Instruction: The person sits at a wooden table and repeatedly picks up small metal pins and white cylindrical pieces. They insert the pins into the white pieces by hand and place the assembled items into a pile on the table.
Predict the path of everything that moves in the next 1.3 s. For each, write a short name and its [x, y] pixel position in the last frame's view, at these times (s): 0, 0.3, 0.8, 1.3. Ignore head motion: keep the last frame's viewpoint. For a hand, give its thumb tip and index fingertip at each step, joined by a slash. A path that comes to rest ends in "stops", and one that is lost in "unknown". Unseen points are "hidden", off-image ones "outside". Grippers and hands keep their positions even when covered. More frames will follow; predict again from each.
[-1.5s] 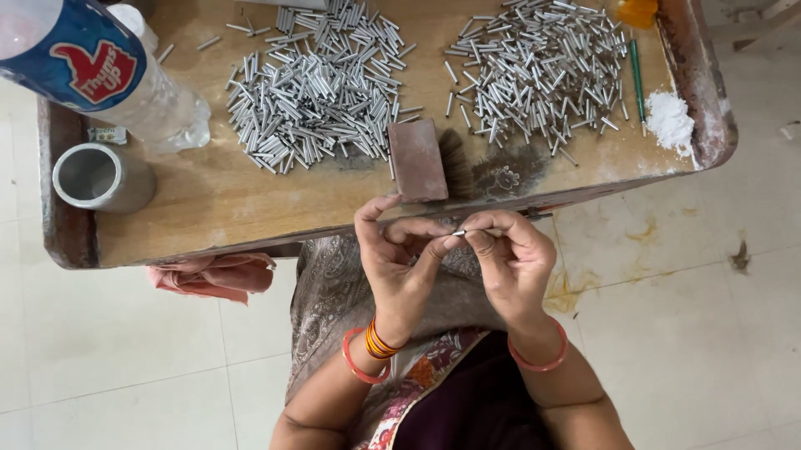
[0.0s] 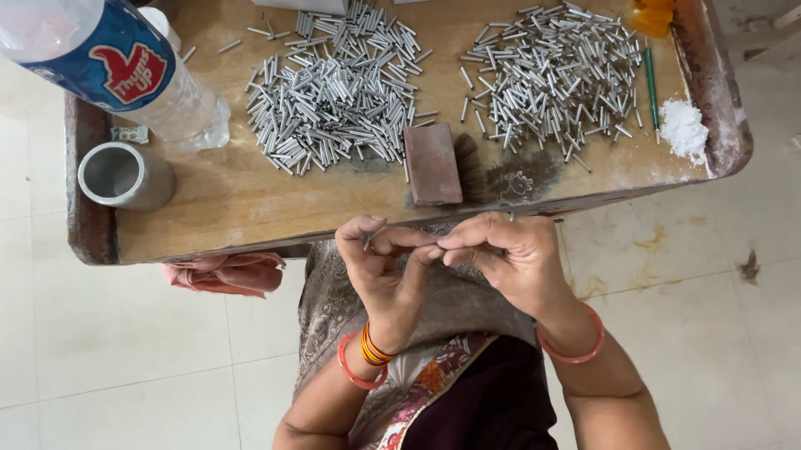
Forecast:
small silver-white cylindrical piece: [439, 246] [443, 251] [434, 229] hidden
left hand: [433, 246]/[382, 223] [434, 250]/[386, 231] [428, 233]/[392, 211] [427, 224]/[392, 207]
right hand: [455, 255]/[453, 241] [452, 256]/[453, 243] [434, 264]/[439, 218] [446, 237]/[450, 203]

